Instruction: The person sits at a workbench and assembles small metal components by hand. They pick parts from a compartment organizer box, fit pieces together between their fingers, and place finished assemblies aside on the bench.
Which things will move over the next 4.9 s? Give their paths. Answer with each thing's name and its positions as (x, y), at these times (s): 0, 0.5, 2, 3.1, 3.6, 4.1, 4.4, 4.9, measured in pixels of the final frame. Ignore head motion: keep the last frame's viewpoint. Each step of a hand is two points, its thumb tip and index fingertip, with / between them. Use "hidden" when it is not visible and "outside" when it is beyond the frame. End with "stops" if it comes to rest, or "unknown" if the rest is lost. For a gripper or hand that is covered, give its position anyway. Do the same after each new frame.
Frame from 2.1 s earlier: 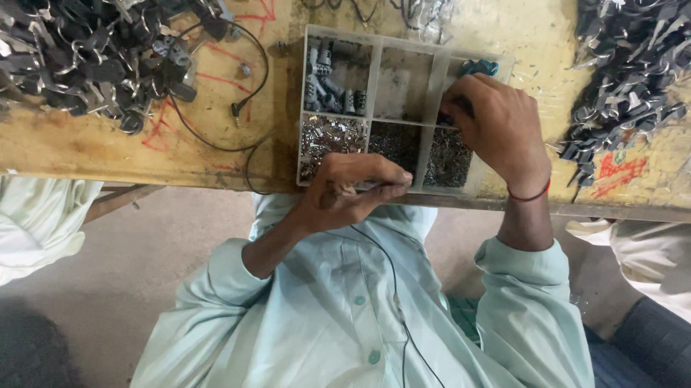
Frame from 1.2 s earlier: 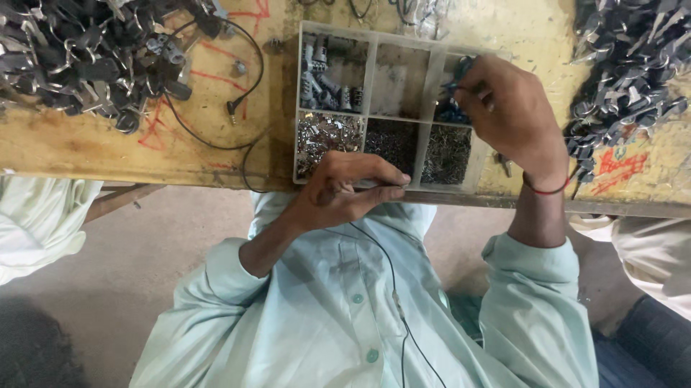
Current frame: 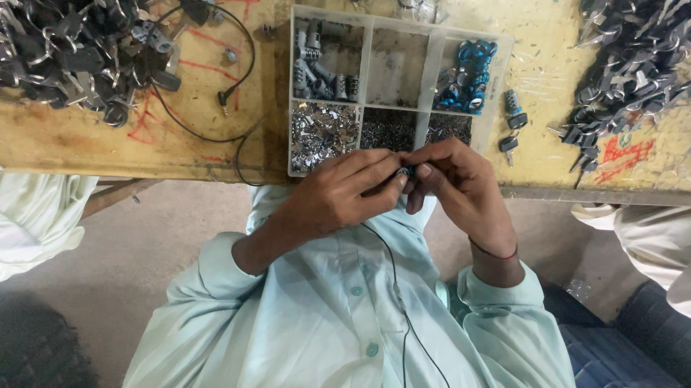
grey lock cylinder: (403, 174) (405, 173) (401, 190) hidden hidden hidden hidden hidden
black-headed keys with lock barrel: (514, 124) (514, 124) (421, 172) hidden hidden hidden hidden hidden
left hand: (390, 192)/(396, 183) (387, 193)/(390, 185) (403, 201)/(404, 180) (334, 157)/(329, 156) (332, 160)/(337, 143) (380, 160)/(389, 148) (390, 172)/(400, 152) (391, 180)/(394, 168)
right hand: (422, 167)/(415, 161) (419, 167)/(428, 162) (419, 181)/(440, 167) (387, 167)/(393, 155) (390, 155)/(395, 145) (415, 160)/(409, 162) (412, 165)/(404, 166) (405, 174)/(400, 170)

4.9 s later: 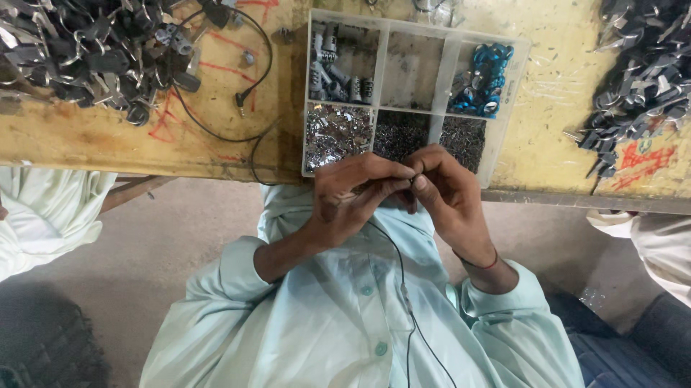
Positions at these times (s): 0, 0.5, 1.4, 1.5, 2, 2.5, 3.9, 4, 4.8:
grey lock cylinder: (408, 181) (392, 185) (406, 187) (404, 182) (403, 181) (396, 180) (385, 197) (386, 201) (369, 160)
left hand: (402, 184)/(404, 173) (390, 187)/(391, 178) (404, 187)/(406, 179) (400, 180)/(404, 173) (398, 183)/(402, 176) (390, 180)/(393, 169) (381, 202)/(387, 195) (382, 204)/(389, 194) (362, 167)/(368, 160)
right hand: (415, 179)/(411, 175) (422, 174)/(422, 151) (428, 193)/(442, 187) (414, 182)/(426, 179) (410, 190)/(417, 185) (401, 187)/(412, 179) (398, 204)/(398, 193) (395, 210)/(397, 200) (380, 129)/(386, 114)

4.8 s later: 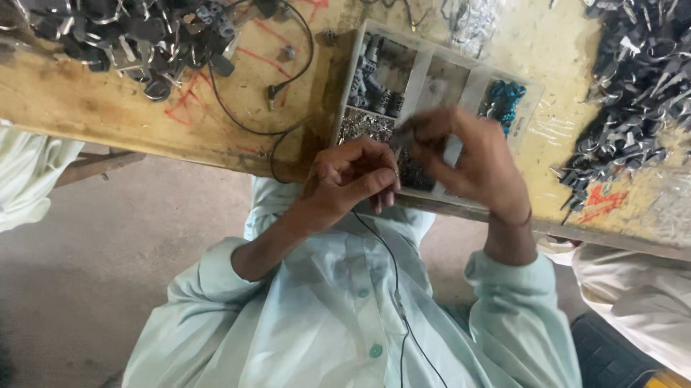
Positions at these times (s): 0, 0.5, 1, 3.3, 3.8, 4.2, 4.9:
black-headed keys with lock barrel: hidden hidden hidden (540, 113) (540, 113) (642, 168) (448, 227)
grey lock cylinder: (394, 172) (414, 190) (426, 201) (409, 175) (416, 180) (419, 182) (432, 223)
blue metal cap: hidden hidden hidden (421, 177) (426, 181) (430, 185) (442, 227)
left hand: (388, 179)/(392, 173) (410, 195)/(404, 193) (421, 206)/(424, 187) (414, 186)/(422, 167) (419, 189)/(428, 172) (424, 196)/(435, 176) (434, 232)/(447, 218)
right hand: (408, 145)/(419, 132) (428, 192)/(427, 181) (431, 194)/(441, 175) (613, 104)/(659, 82) (548, 150)/(567, 132) (651, 178)/(632, 172) (454, 233)/(469, 206)

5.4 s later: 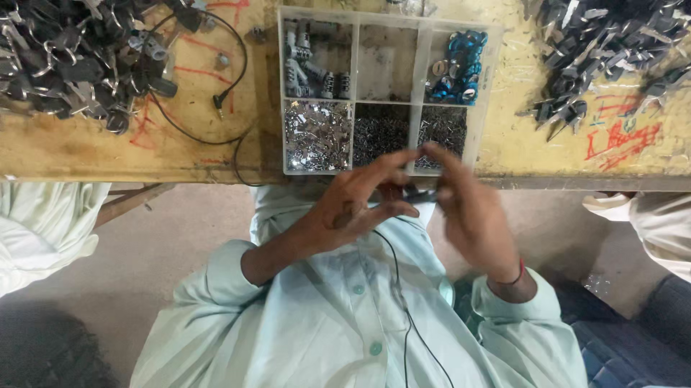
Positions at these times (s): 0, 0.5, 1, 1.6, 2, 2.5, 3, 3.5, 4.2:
black-headed keys with lock barrel: (425, 196) (499, 108) stops
grey lock cylinder: hidden hidden (339, 159) (348, 153) (384, 165) (384, 156) (376, 166) (383, 168) (394, 173)
left hand: (403, 208)/(409, 165) (321, 152)/(313, 150) (353, 159)/(351, 145) (351, 151)/(352, 140) (378, 160)/(383, 147) (378, 163)/(381, 145) (379, 166)/(382, 160) (383, 169)/(383, 162) (387, 174)/(388, 164)
right hand: (464, 184)/(461, 138) (387, 153)/(394, 143) (390, 151)/(390, 138) (379, 148)/(383, 139) (398, 156)/(395, 153) (397, 161)/(401, 153) (433, 151)/(442, 144) (444, 144)/(450, 136) (406, 177)/(410, 169)

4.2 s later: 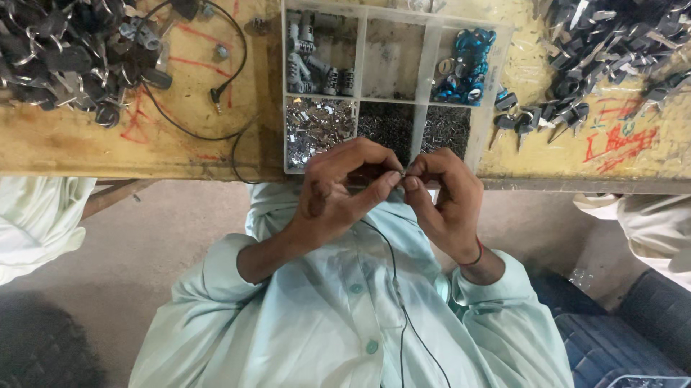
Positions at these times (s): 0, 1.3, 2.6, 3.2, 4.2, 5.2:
grey lock cylinder: (398, 177) (364, 164) (377, 173) (389, 193) (398, 199) (396, 231)
blue metal cap: hidden hidden hidden hidden (406, 196) (431, 181)
left hand: (392, 177)/(393, 167) (359, 165)/(365, 162) (378, 177)/(371, 171) (381, 197)/(385, 178) (400, 215)/(397, 198) (387, 239)/(385, 228)
right hand: (409, 179)/(414, 171) (391, 160)/(391, 135) (406, 177)/(390, 161) (462, 62)/(470, 55) (422, 186)/(428, 175) (432, 172)/(437, 161)

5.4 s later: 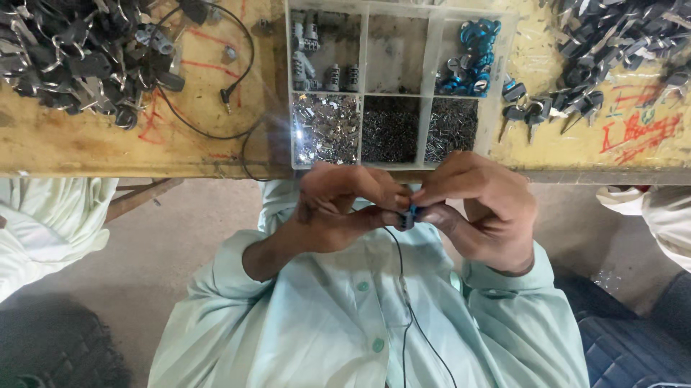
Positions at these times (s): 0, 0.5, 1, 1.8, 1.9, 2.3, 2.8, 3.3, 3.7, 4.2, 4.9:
black-headed keys with lock barrel: (513, 102) (513, 102) (513, 102) (513, 102) (513, 102) (541, 107) (459, 192) (448, 212) (451, 212) (439, 202) (463, 190)
grey lock cylinder: (403, 219) (397, 187) (411, 190) (413, 209) (406, 202) (405, 190) hidden hidden hidden hidden (405, 192)
blue metal cap: (413, 211) (450, 153) (429, 180) (419, 199) (418, 202) (417, 191) (417, 187) (417, 192) (417, 196) (417, 201) (416, 189)
left hand: (394, 219)/(386, 209) (386, 204)/(395, 195) (397, 204)/(398, 197) (410, 214)/(422, 191) (412, 209)/(421, 187) (415, 195)/(421, 175) (399, 192)/(416, 173) (402, 219)/(397, 205) (401, 215)/(427, 196) (402, 207)/(419, 185) (407, 193)/(408, 172)
right hand: (428, 214)/(438, 201) (450, 163)/(450, 142) (440, 194)/(436, 172) (420, 206)/(422, 177) (478, 159)/(474, 142) (561, 112)/(561, 99) (452, 202)/(446, 164) (453, 229)/(411, 185) (451, 220)/(415, 185) (451, 207)/(434, 172) (455, 199)/(451, 151)

